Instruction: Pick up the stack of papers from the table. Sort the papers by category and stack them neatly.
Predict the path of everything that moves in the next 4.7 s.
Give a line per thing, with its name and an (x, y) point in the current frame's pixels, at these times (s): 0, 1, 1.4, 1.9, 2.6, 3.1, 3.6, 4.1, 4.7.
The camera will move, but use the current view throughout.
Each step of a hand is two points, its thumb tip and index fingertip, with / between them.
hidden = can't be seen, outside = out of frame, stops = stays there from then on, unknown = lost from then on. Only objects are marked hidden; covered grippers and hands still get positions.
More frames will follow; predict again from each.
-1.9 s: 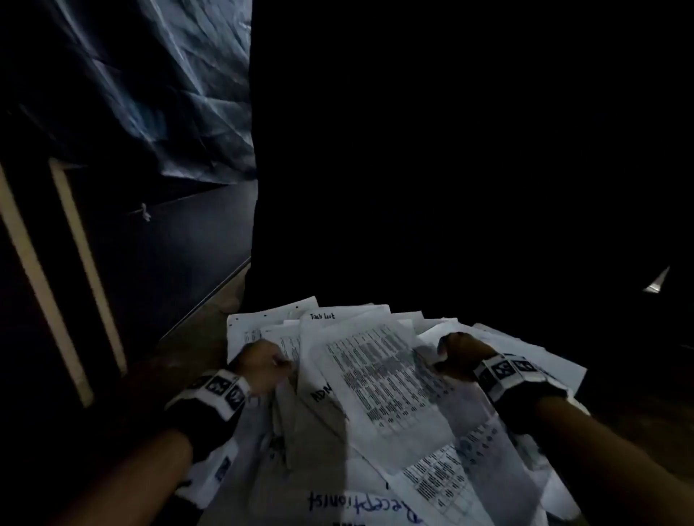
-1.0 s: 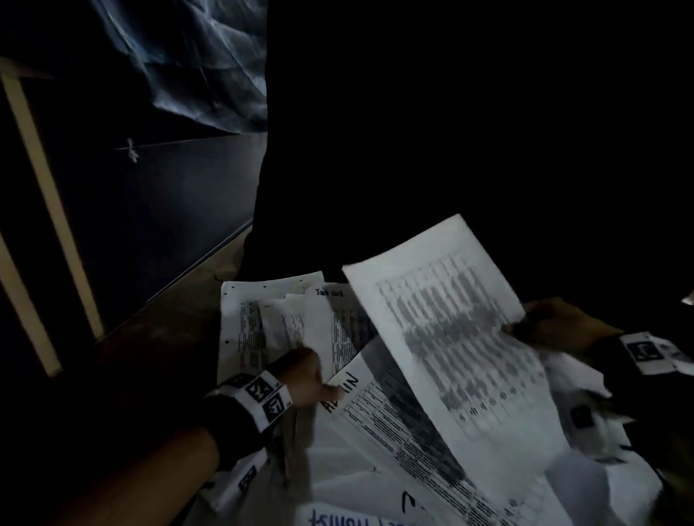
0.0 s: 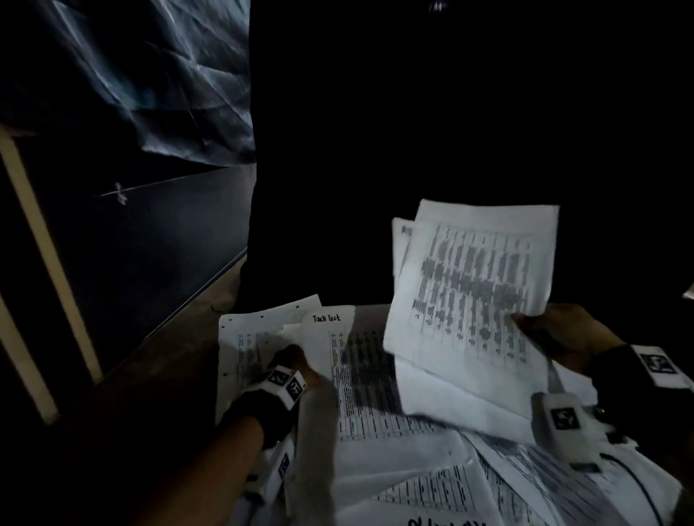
stack of printed papers: (474, 309) (377, 277) (361, 310) (287, 286) (244, 355) (232, 363) (241, 379) (229, 387) (240, 381)
printed sheets marked IT: hidden hidden hidden (492, 418) (502, 427) (505, 423) (468, 317) (363, 418) (422, 385)
left hand: (319, 375)/(303, 362) (325, 280)/(313, 264) (333, 335)/(318, 320) (259, 296)/(255, 312) (214, 346)/(206, 351) (201, 361)/(189, 367) (200, 372)/(197, 364) (196, 379)/(184, 370) (212, 380)/(201, 383)
right hand: (513, 318)/(511, 312) (428, 288)/(447, 256) (414, 321)/(421, 282) (458, 357)/(459, 338) (500, 385)/(515, 363) (511, 384)/(514, 380) (500, 255)/(489, 254) (383, 377)/(394, 365) (464, 366)/(459, 368)

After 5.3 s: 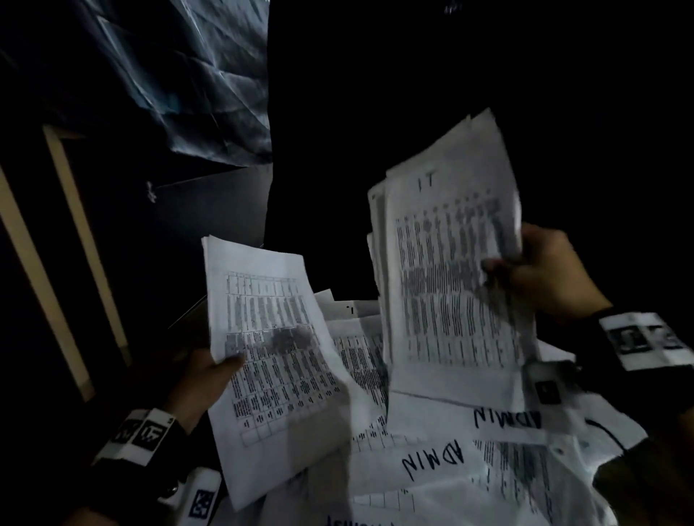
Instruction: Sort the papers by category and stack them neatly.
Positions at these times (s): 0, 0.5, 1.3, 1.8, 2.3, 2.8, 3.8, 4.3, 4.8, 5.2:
stack of printed papers: (280, 358) (361, 345) (368, 305) (365, 306) (355, 311) (256, 244) (277, 285) (262, 313) (261, 341) (236, 286)
printed sheets marked ADMIN: (380, 401) (380, 401) (380, 401) (380, 401) (380, 401) (377, 393) (526, 358) (403, 287) (361, 371) (430, 303)
left hand: (244, 352)/(242, 352) (283, 340)/(303, 340) (338, 306)/(321, 280) (339, 301)/(322, 279) (342, 319)/(323, 299) (244, 258)/(221, 254) (260, 282)/(235, 286) (240, 309)/(233, 322) (238, 334)/(235, 346) (214, 292)/(210, 284)
right hand: (483, 264)/(492, 252) (420, 318)/(427, 314) (416, 282)/(445, 245) (419, 276)/(442, 246) (412, 296)/(416, 265) (396, 384)/(417, 386) (566, 330)/(584, 291) (466, 256)/(468, 263) (391, 334)/(407, 354) (468, 286)/(470, 280)

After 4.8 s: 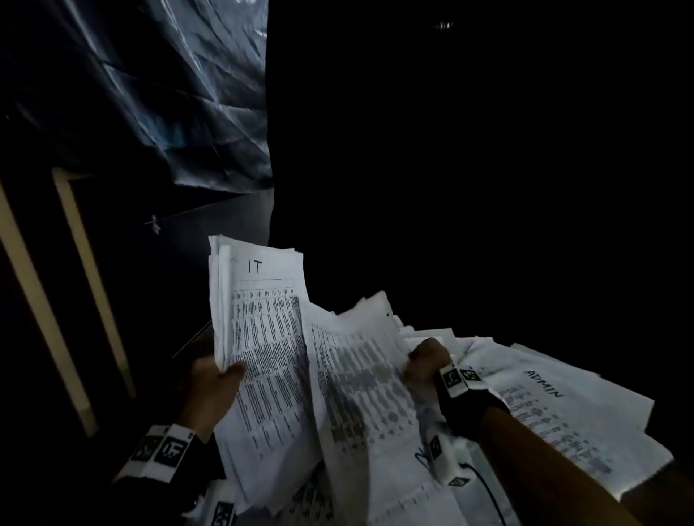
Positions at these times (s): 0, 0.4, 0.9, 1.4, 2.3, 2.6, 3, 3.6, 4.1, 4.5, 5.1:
stack of printed papers: (264, 369) (238, 314) (349, 337) (347, 265) (331, 331) (336, 331) (251, 267) (204, 263) (249, 266) (254, 270) (294, 285)
printed sheets marked ADMIN: (367, 396) (435, 325) hidden hidden hidden hidden hidden hidden hidden hidden hidden
printed sheets marked IT Logs: hidden (336, 451) (336, 451) (336, 451) (336, 451) (336, 451) (336, 451) (306, 399) (374, 433) (397, 425) (560, 442)
left hand: (241, 363)/(238, 375) (216, 321)/(212, 313) (317, 346)/(311, 328) (297, 273)/(245, 228) (303, 299)/(247, 264) (316, 336)/(295, 329) (227, 293)/(220, 293) (186, 290)/(177, 288) (231, 294)/(221, 316) (240, 298)/(230, 299) (279, 314)/(265, 341)
right hand: (396, 356)/(413, 377) (471, 305)/(473, 299) (421, 289)/(404, 298) (410, 274)/(424, 275) (391, 308)/(393, 285) (380, 328)/(388, 298) (371, 362)/(387, 363) (356, 367)/(367, 367) (415, 420)/(433, 427) (435, 418)/(443, 416) (628, 441)/(636, 457)

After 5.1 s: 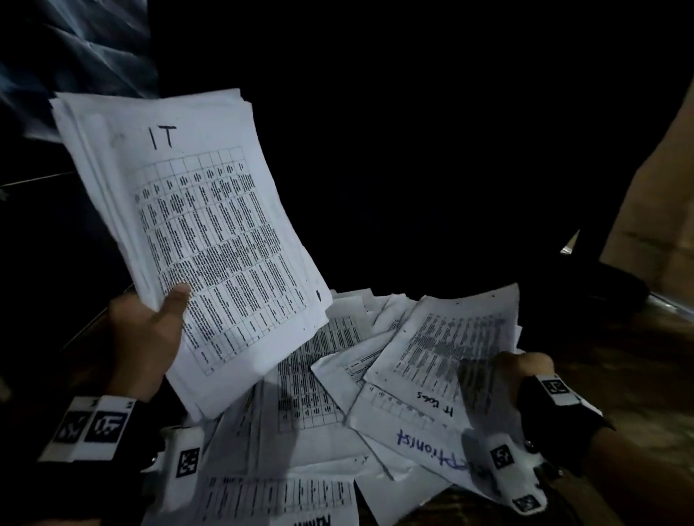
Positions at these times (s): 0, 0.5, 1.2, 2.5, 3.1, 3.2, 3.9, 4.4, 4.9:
stack of printed papers: (201, 249) (242, 268) (298, 273) (281, 304) (274, 320) (277, 301) (281, 228) (294, 288) (297, 282)
printed sheets marked IT Logs: (450, 363) (413, 249) hidden hidden hidden hidden hidden hidden hidden
left hand: (186, 282)/(171, 312) (212, 292)/(202, 270) (257, 284)/(237, 269) (252, 251)/(229, 232) (232, 253)/(220, 259) (233, 223)/(214, 224) (250, 212)/(224, 195) (269, 248)/(233, 234) (273, 288)/(261, 278)
right hand: (501, 359)/(507, 370) (467, 245)/(476, 240) (354, 259)/(361, 245) (332, 230)/(359, 181) (328, 256)/(329, 256) (335, 223)/(333, 220) (343, 209)/(345, 197) (357, 228)/(355, 222) (343, 257)/(342, 242)

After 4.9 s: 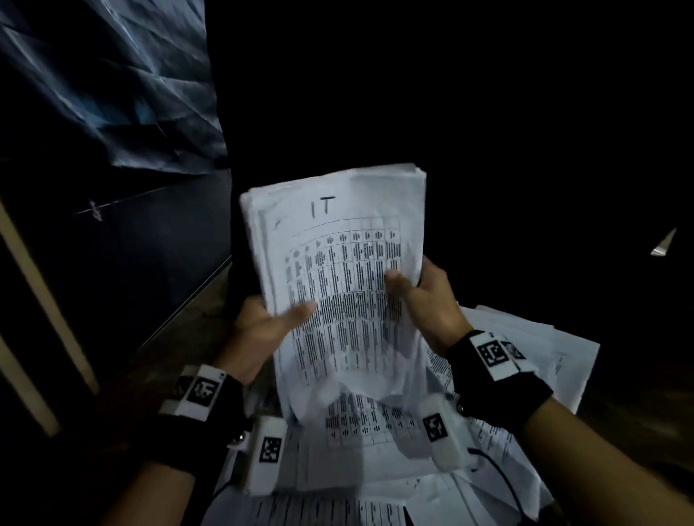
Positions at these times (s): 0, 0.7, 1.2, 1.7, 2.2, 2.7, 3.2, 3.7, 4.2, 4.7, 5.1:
stack of printed papers: (342, 293) (184, 226) (258, 270) (335, 324) (328, 284) (334, 292) (318, 294) (278, 287) (267, 284) (211, 293) (228, 305)
printed sheets marked I.T: (363, 434) (375, 374) (418, 308) hidden hidden hidden hidden hidden hidden hidden hidden
printed sheets marked Admin: hidden hidden (480, 460) (480, 460) (480, 460) (480, 460) (480, 460) (464, 400) (471, 389) (371, 332) (336, 406)
left hand: (318, 299)/(306, 288) (158, 246)/(158, 258) (212, 281)/(210, 263) (291, 311)/(278, 298) (286, 292)/(261, 291) (301, 293)/(288, 279) (286, 301)/(283, 299) (249, 293)/(232, 321) (241, 290)/(230, 312) (193, 298)/(173, 302) (206, 310)/(194, 315)
right hand: (388, 267)/(387, 251) (415, 342)/(429, 348) (458, 283)/(459, 288) (406, 238)/(393, 252) (388, 266)/(392, 253) (381, 261)/(401, 240) (406, 304)/(417, 300) (503, 371)/(512, 366) (521, 328)/(525, 333) (419, 304)/(427, 307) (378, 350)/(390, 343)

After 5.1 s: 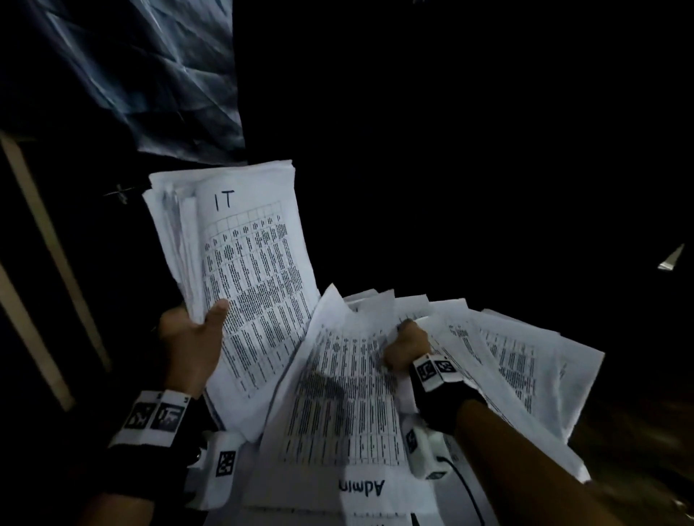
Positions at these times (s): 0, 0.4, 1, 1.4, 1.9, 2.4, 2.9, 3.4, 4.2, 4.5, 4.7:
stack of printed papers: (244, 293) (246, 285) (256, 294) (269, 298) (250, 296) (249, 291) (347, 322) (358, 304) (362, 285) (360, 299) (357, 287)
printed sheets marked Admin: (345, 396) (431, 366) (470, 340) (421, 439) (454, 437) (465, 412) (458, 249) hidden hidden hidden hidden
left hand: (223, 295)/(211, 300) (223, 288)/(208, 286) (234, 297)/(222, 326) (246, 302)/(235, 320) (227, 295)/(223, 304) (224, 285)/(204, 297) (313, 316)/(301, 285) (320, 291)/(265, 243) (336, 282)/(307, 266) (322, 270)/(303, 251) (323, 235)/(297, 236)
right hand: (386, 345)/(397, 339) (480, 316)/(483, 313) (500, 325)/(503, 327) (456, 377)/(463, 361) (486, 373)/(501, 387) (487, 342)/(492, 320) (452, 270)/(454, 277) (421, 271)/(430, 267) (423, 257)/(434, 237) (423, 246)/(453, 205) (426, 228)/(432, 203)

